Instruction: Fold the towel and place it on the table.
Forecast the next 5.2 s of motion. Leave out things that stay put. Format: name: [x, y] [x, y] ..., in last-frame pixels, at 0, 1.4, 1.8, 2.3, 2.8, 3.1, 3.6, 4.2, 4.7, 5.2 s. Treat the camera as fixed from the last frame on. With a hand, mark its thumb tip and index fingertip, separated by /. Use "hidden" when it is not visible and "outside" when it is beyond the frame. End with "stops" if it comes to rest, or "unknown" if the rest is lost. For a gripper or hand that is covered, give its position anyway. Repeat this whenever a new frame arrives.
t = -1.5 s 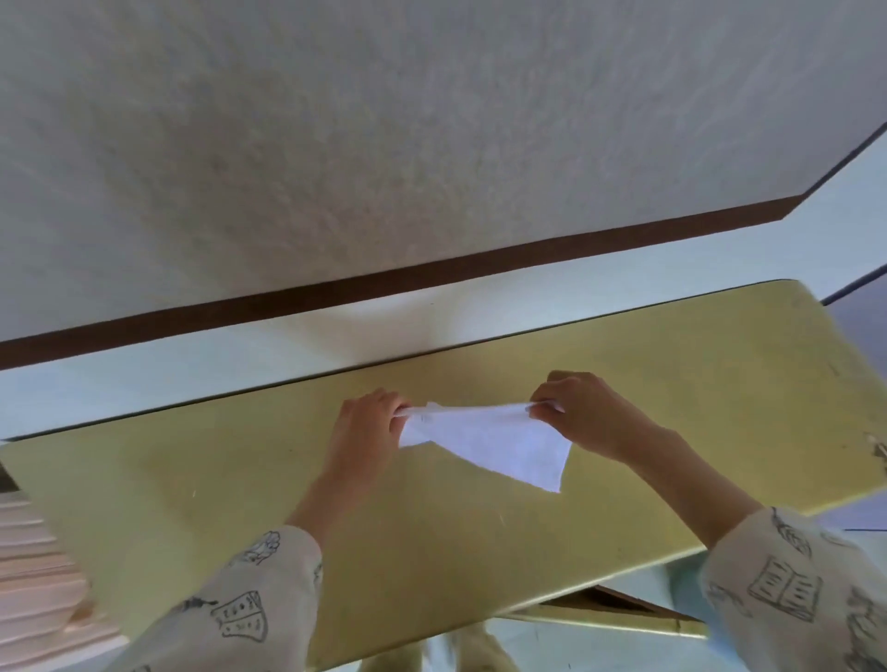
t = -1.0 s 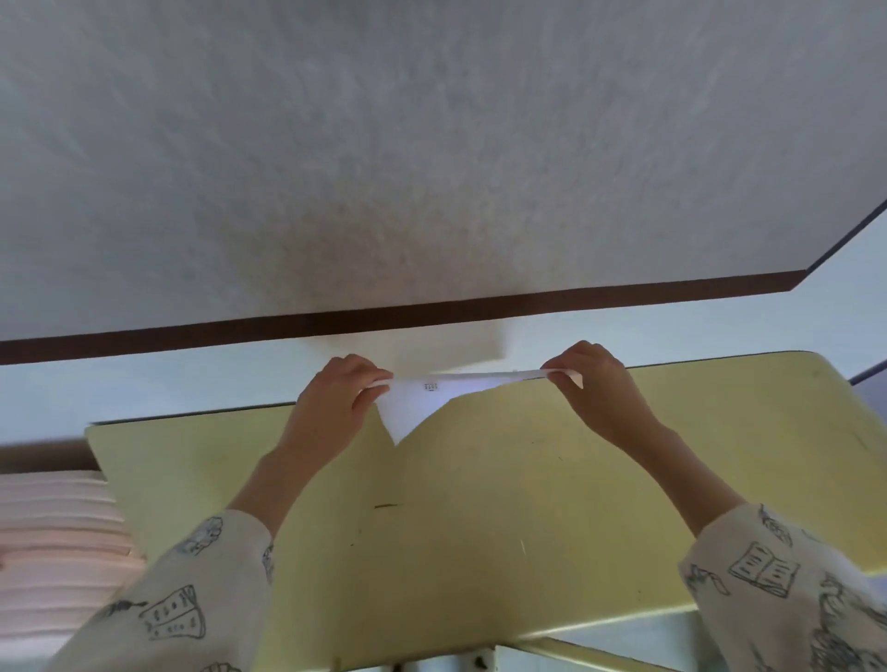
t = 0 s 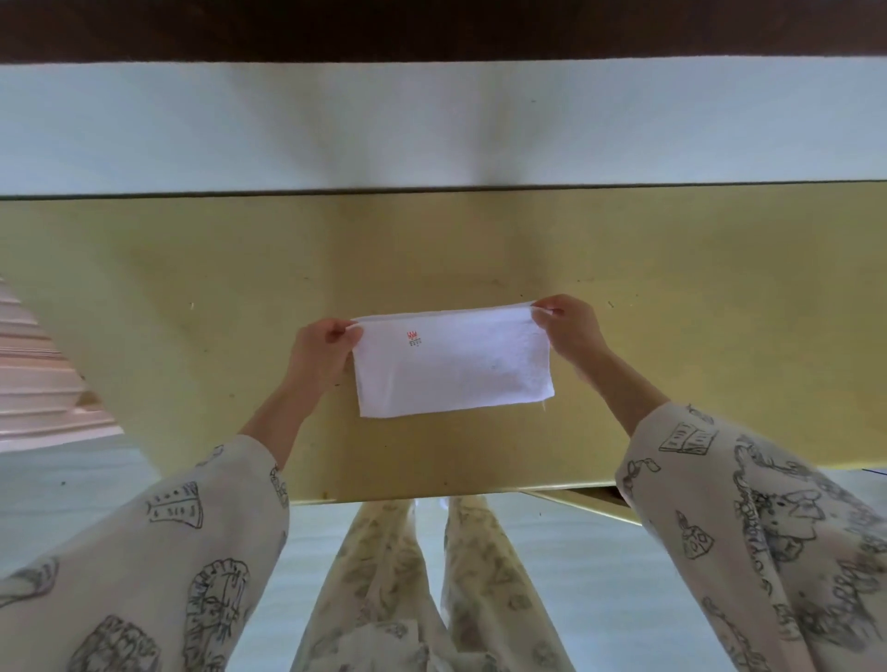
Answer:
white towel: [452, 360] [440, 355] [447, 357] [446, 356] [441, 357] [447, 356] [482, 343] [492, 347] stops
left hand: [356, 330]/[359, 331] [375, 331]/[364, 310] [427, 362]/[419, 321] [361, 351]/[327, 346] [377, 360]/[355, 358] [359, 334]/[358, 338] [500, 333]/[491, 328] [500, 359]/[517, 341] [483, 379]/[488, 355] [499, 391]/[491, 357]
right hand: [535, 310]/[530, 307] [493, 319]/[499, 299] [465, 356]/[480, 311] [441, 359]/[449, 311] [432, 369]/[438, 327] [459, 352]/[464, 315] [546, 355]/[527, 353] [531, 345]/[526, 352] [537, 347]/[532, 346] [558, 348]/[555, 337]

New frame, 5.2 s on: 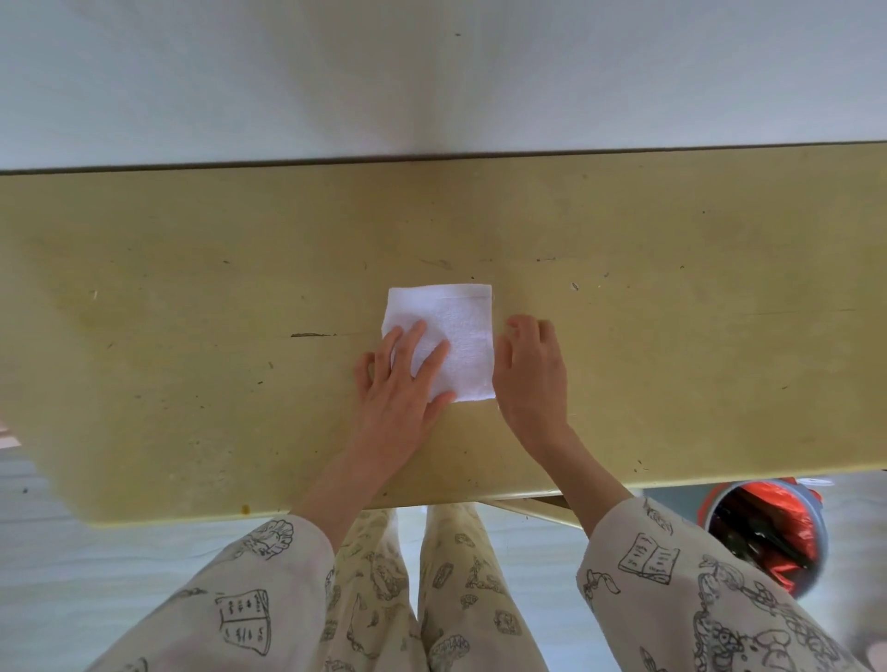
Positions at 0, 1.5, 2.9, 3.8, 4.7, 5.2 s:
white towel: [442, 339] [439, 339] outside hidden hidden outside
left hand: [446, 388]/[439, 349] [407, 348]/[389, 341] outside unknown
right hand: [511, 336]/[509, 325] [474, 353]/[488, 332] outside unknown

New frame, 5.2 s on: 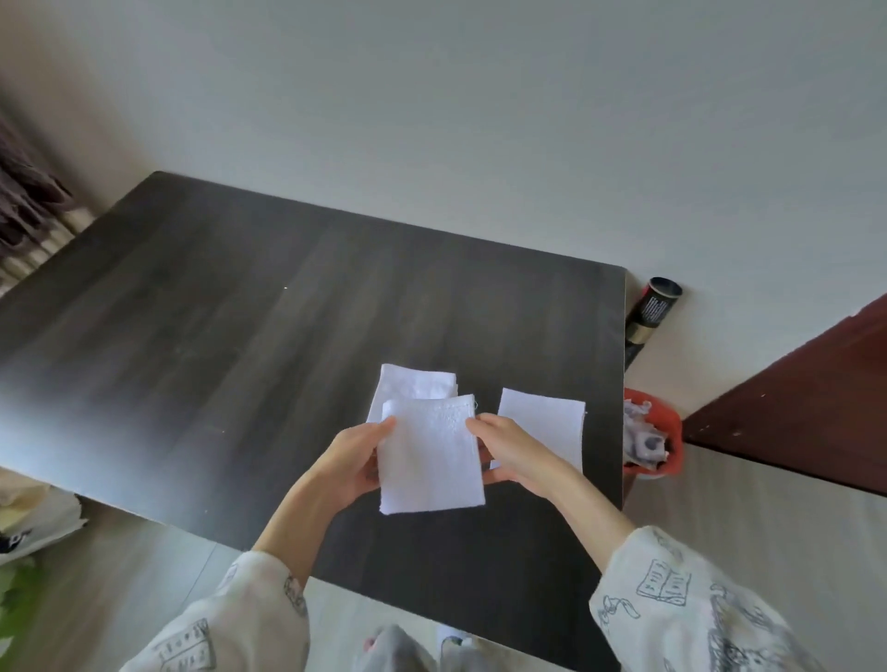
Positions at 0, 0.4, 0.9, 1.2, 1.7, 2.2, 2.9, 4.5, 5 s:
white towel: [430, 454] [411, 407] [415, 412] [414, 412] [417, 406] [417, 406] [412, 404] [411, 399] [409, 304]
taller stack of white towels: [413, 385] hidden hidden hidden hidden hidden [414, 412] [412, 406] [410, 313]
left hand: [397, 419]/[408, 432] [380, 368]/[382, 373] [380, 371]/[386, 373] [381, 371]/[382, 374] [402, 403]/[408, 378] [407, 406]/[410, 382] [385, 378]/[387, 369] [368, 399]/[370, 413] [351, 354]/[354, 326]
right hand: [464, 419]/[455, 430] [445, 386]/[441, 394] [449, 388]/[451, 399] [447, 386]/[454, 397] [425, 392]/[438, 381] [426, 399]/[440, 378] [453, 385]/[453, 389] [427, 414]/[418, 409] unknown

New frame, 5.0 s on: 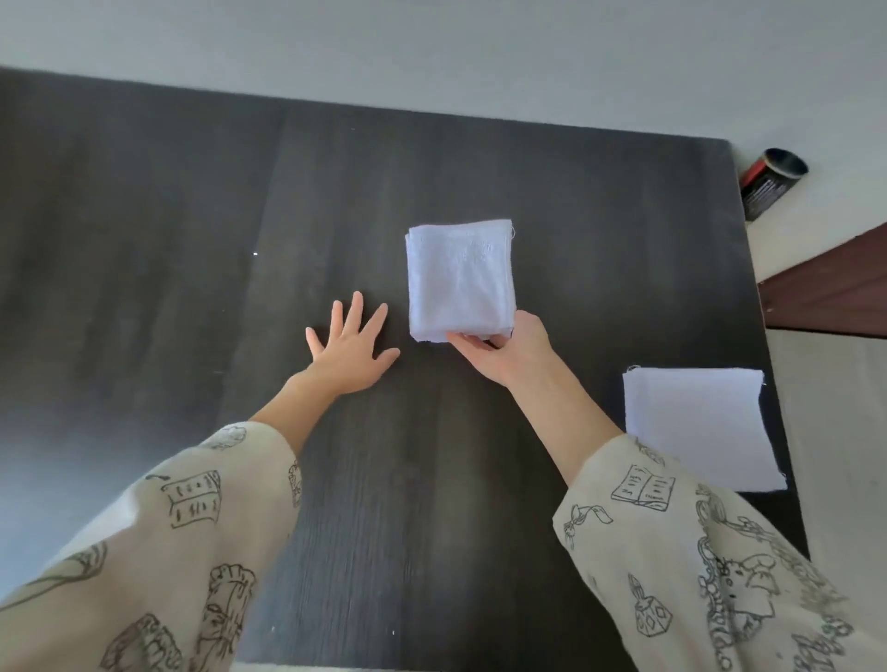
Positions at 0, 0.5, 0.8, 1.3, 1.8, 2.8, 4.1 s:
white towel: [472, 259] [428, 137] [427, 110] stops
taller stack of white towels: [469, 270] [430, 152] [429, 127] stops
left hand: [395, 346]/[383, 301] [380, 338]/[364, 246] [381, 337]/[364, 245] [380, 332]/[365, 253] [599, 412]/[607, 375] [671, 416]/[646, 368] [665, 374]/[657, 397]

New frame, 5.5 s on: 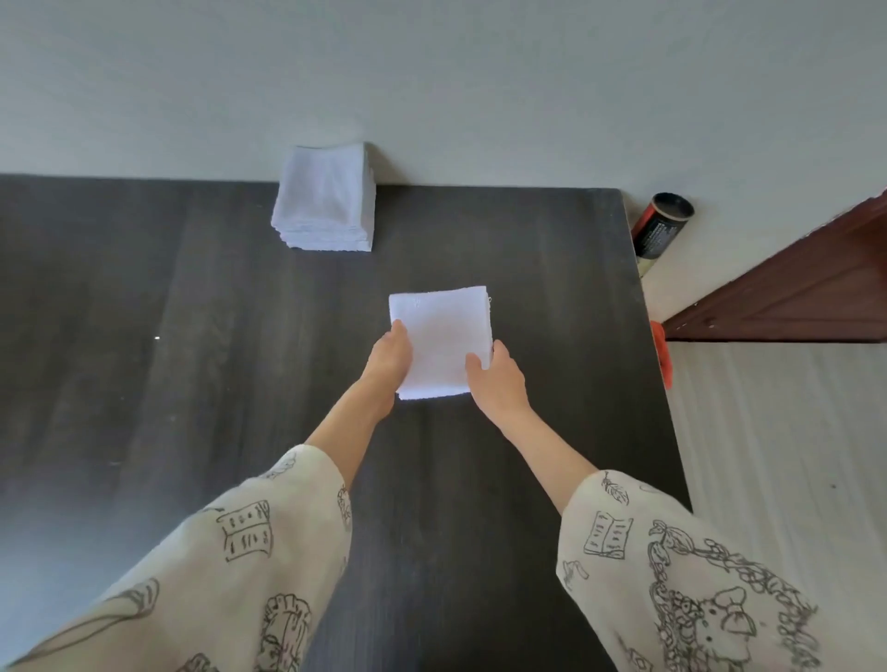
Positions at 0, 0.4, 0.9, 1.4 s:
shorter stack of white towels: [441, 342] [437, 305] [429, 249] [413, 205]
left hand: [396, 321]/[412, 336] [351, 318]/[337, 298] [343, 335]/[335, 305] [344, 336]/[335, 306]
right hand: [472, 355]/[483, 346] [420, 380]/[425, 325] [410, 298]/[413, 251] [393, 249]/[396, 205]

